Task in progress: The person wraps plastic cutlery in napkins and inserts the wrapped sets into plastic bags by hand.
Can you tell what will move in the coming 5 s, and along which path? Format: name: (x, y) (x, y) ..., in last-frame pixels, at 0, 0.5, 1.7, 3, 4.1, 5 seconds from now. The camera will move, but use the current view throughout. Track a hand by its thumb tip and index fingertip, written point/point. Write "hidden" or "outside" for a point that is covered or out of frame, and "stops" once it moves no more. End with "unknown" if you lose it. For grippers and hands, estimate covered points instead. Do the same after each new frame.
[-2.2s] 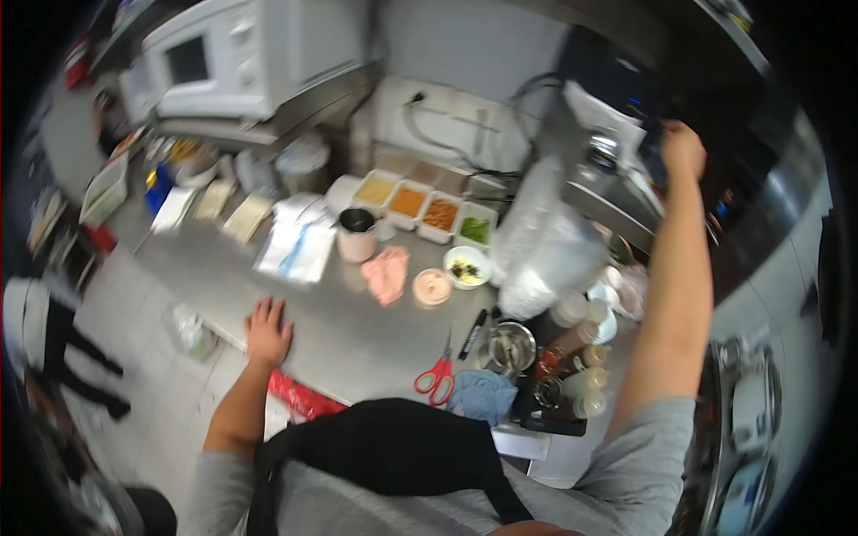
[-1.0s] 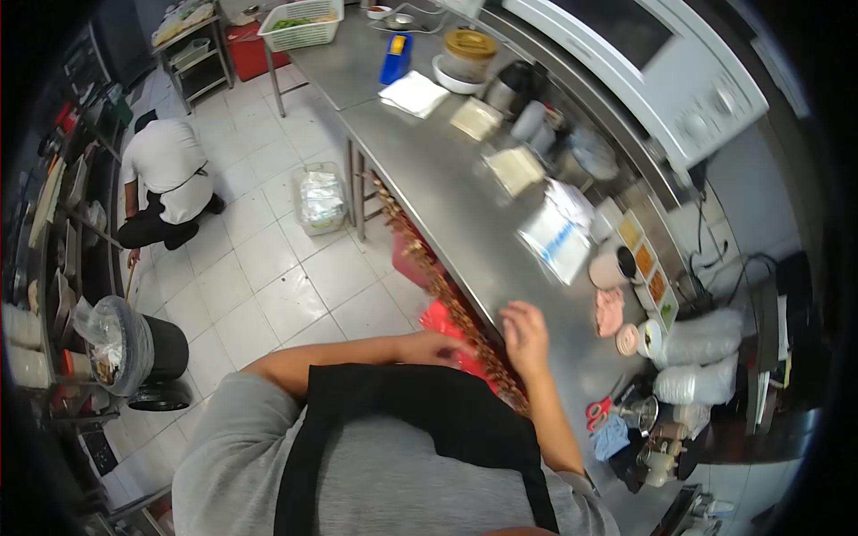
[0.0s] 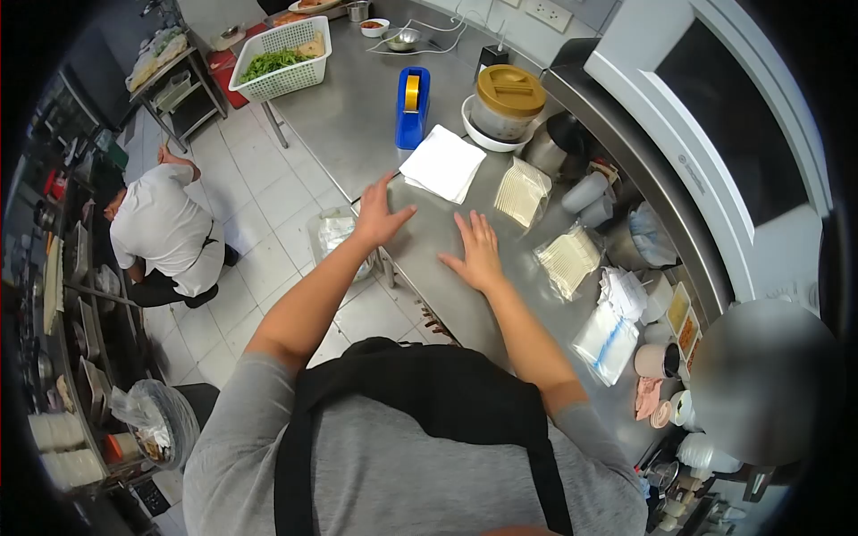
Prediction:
clear packet of plastic forks: (523, 192) (523, 192) (523, 192) (523, 192) (523, 192) (535, 216)
white paper napkin: (444, 163) (444, 163) (444, 163) (453, 153) (465, 252) (484, 274)
left hand: (412, 210)/(389, 172) (424, 193)/(429, 156) (444, 182)/(452, 167) (450, 150)/(453, 145) (478, 232)/(495, 221) (514, 224)/(529, 221)
right hand: (440, 256)/(460, 216) (426, 233)/(448, 204) (555, 268)/(574, 255) (522, 291)/(536, 282) (521, 224)/(528, 228) (571, 286)/(572, 283)

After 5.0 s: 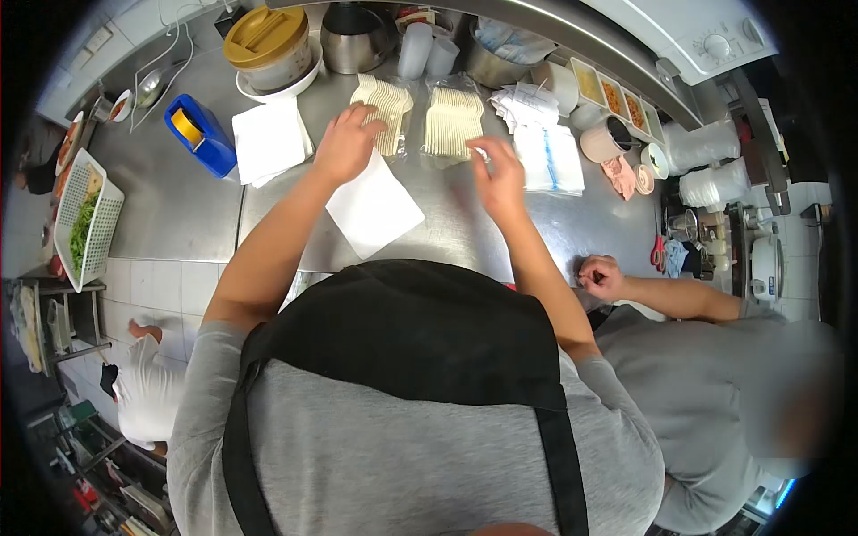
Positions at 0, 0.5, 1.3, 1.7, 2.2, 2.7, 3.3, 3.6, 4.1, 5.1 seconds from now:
clear packet of plastic forks: (385, 113) (396, 108) (370, 94) (365, 107) (355, 110) stops
clear packet of plastic spoons: (453, 122) (453, 122) (453, 122) (453, 122) (453, 122) (459, 115) (470, 106) (462, 107) (464, 122) (463, 120)
left hand: (372, 140)/(383, 125) (383, 100)/(372, 99) (353, 94)/(353, 82) (344, 93)/(339, 85) (430, 118)/(421, 92) (456, 98)/(453, 94) (460, 86)/(456, 80) (454, 84)/(443, 78) (455, 93)/(443, 84) (408, 142)/(417, 135)
right hand: (474, 152)/(473, 148) (407, 145)/(413, 142) (419, 119)/(416, 115) (432, 121)/(431, 103) (472, 167)/(477, 156) (477, 150)/(489, 139) (494, 144)/(494, 133) (502, 138)/(499, 131) (501, 148)/(497, 142) (481, 145)/(488, 141)

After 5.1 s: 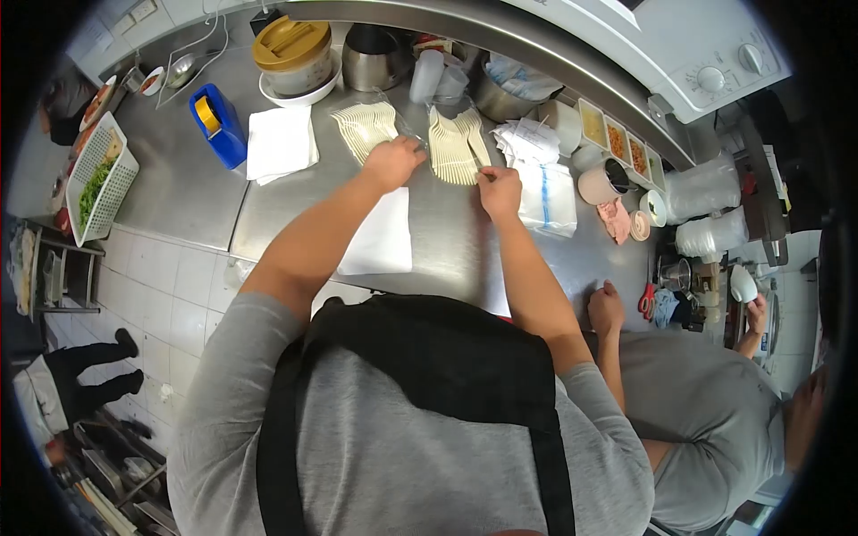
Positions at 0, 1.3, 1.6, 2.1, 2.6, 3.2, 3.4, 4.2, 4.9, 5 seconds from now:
clear packet of plastic forks: (366, 130) (371, 131) (404, 174) (389, 163) (364, 133) stops
cream plastic spoon: (479, 155) (496, 214) (505, 219) (469, 186) (469, 198) (477, 218) (499, 220) (435, 211) (367, 240) hidden
cream plastic fork: hidden hidden hidden (438, 190) (413, 172) (443, 206) (462, 227) (438, 213) (370, 242) hidden
left hand: (407, 163)/(417, 158) (423, 170)/(429, 170) (456, 225)/(467, 221) (437, 195)/(443, 160) (397, 151)/(401, 125) (425, 197)/(426, 196) (448, 216)/(450, 214) (340, 290)/(353, 271) (346, 247)/(347, 238) (349, 232)/(350, 221)
right hand: (478, 175)/(485, 172) (492, 249)/(503, 250) (506, 252)/(517, 248) (478, 212)/(480, 206) (465, 210)/(470, 217) (490, 242)/(495, 235) (509, 246)/(514, 242) (451, 225)/(454, 215) (377, 253)/(383, 241) (380, 240)/(386, 232)

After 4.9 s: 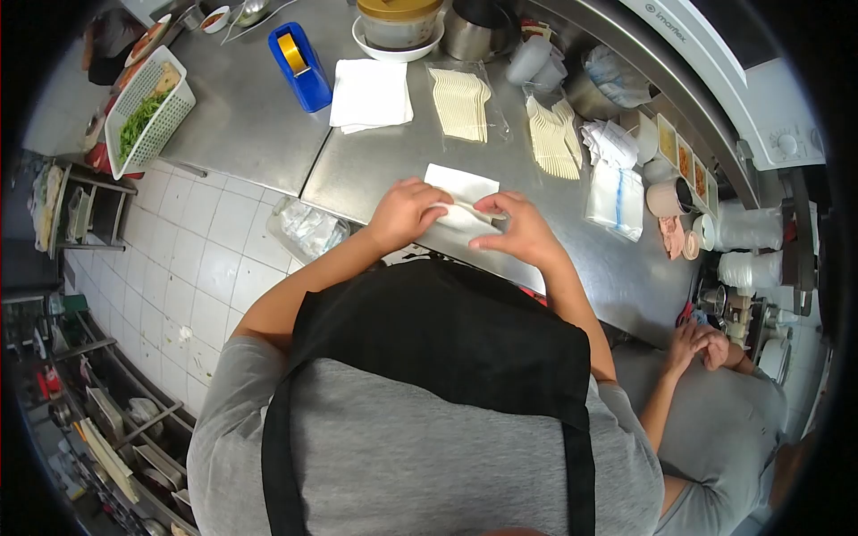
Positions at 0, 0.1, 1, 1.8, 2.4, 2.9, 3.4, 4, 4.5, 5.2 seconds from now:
white paper napkin: (461, 205) (462, 201) (478, 197) (627, 285) (628, 284) (629, 287) (602, 283) (669, 277) (631, 260) (645, 276)
clear plastic bag: (615, 200) (615, 200) (615, 200) (615, 200) (615, 200) (622, 213) (610, 257) (656, 233) (618, 175) (596, 206)
left hand: (444, 213)/(446, 203) (448, 198)/(450, 187) (464, 178)/(464, 168) (665, 239)/(668, 237) (617, 207)/(624, 198) (624, 231)/(627, 220) (610, 274)/(610, 261) (678, 244)/(691, 232) (627, 222)/(634, 223) (606, 238)/(608, 237)
right hand: (478, 224)/(483, 213) (478, 211)/(484, 204) (480, 192)/(479, 167) (626, 297)/(628, 285) (627, 297)/(629, 286) (628, 299)/(630, 288) (615, 272)/(613, 270) (689, 251)/(685, 251) (639, 248)/(641, 251) (641, 269)/(648, 273)

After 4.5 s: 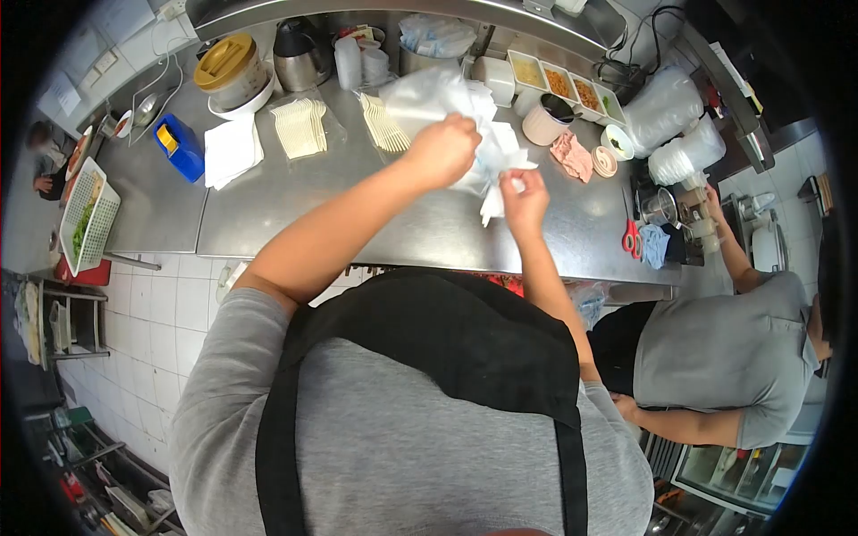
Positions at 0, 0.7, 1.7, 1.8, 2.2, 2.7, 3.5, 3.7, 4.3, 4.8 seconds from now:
clear packet of plastic spoons: (382, 123) (382, 123) (382, 123) (382, 123) (382, 123) (371, 110) stops
white paper napkin: (500, 190) (530, 203) (457, 167) (458, 165) (464, 208) (455, 209) (428, 205) (420, 207) (418, 212) (409, 209)
clear plastic bag: (442, 115) (448, 158) (462, 154) (461, 153) (475, 202) (469, 204) (445, 197) (438, 201) stops
left hand: (460, 150)/(471, 148) (459, 181)/(464, 179) (469, 212)/(504, 194) (472, 216)/(509, 200) (438, 182)/(466, 159) (385, 144)/(396, 124) (414, 158)/(417, 149) (407, 167)/(407, 162) (386, 185)/(388, 180) (396, 186)/(404, 176)
right hand: (505, 175)/(510, 178) (523, 197)/(534, 198) (472, 187)/(470, 167) (469, 184)/(473, 158) (458, 219)/(458, 194) (460, 224)/(462, 202) (441, 229)/(432, 206) (434, 233)/(424, 208) (436, 236)/(422, 220) (426, 235)/(407, 215)

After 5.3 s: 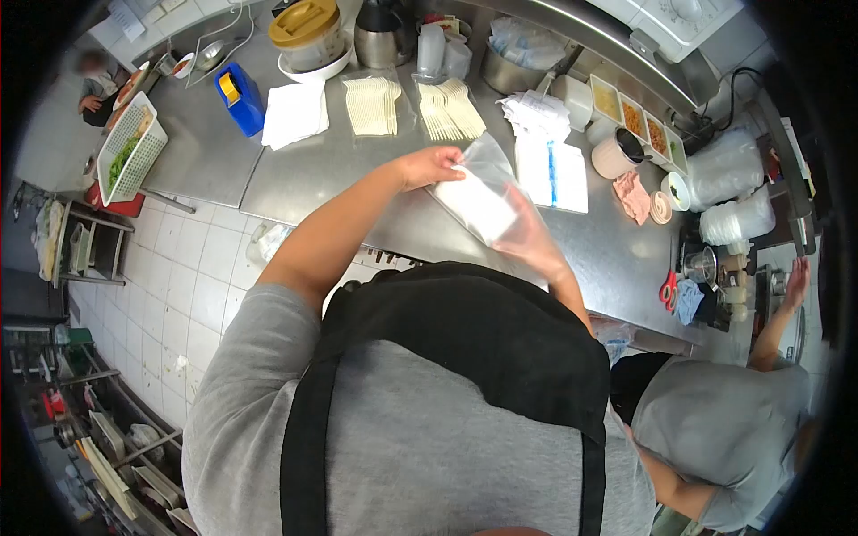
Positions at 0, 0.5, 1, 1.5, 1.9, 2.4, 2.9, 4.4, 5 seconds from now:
white paper napkin: (475, 204) (244, 125) (191, 161) (191, 157) (194, 161) hidden hidden (183, 158) (183, 158)
clear plastic bag: (489, 198) (259, 101) (189, 141) (193, 142) (196, 142) (196, 146) (189, 144) stops
left hand: (463, 175)/(463, 167) (210, 135)/(202, 133) (172, 173)/(164, 187) (178, 135)/(178, 130) (178, 147)/(171, 140) (201, 129)/(201, 116) (202, 118)/(205, 108) (231, 144)/(221, 120) (285, 173)/(286, 155)
right hand: (498, 241)/(507, 182) (522, 214)/(555, 178) (407, 191)/(444, 161) (413, 191)/(437, 165) (419, 192)/(431, 172) (420, 193)/(429, 178) (421, 192)/(428, 178) (411, 189)/(415, 186) (520, 190)/(537, 162)

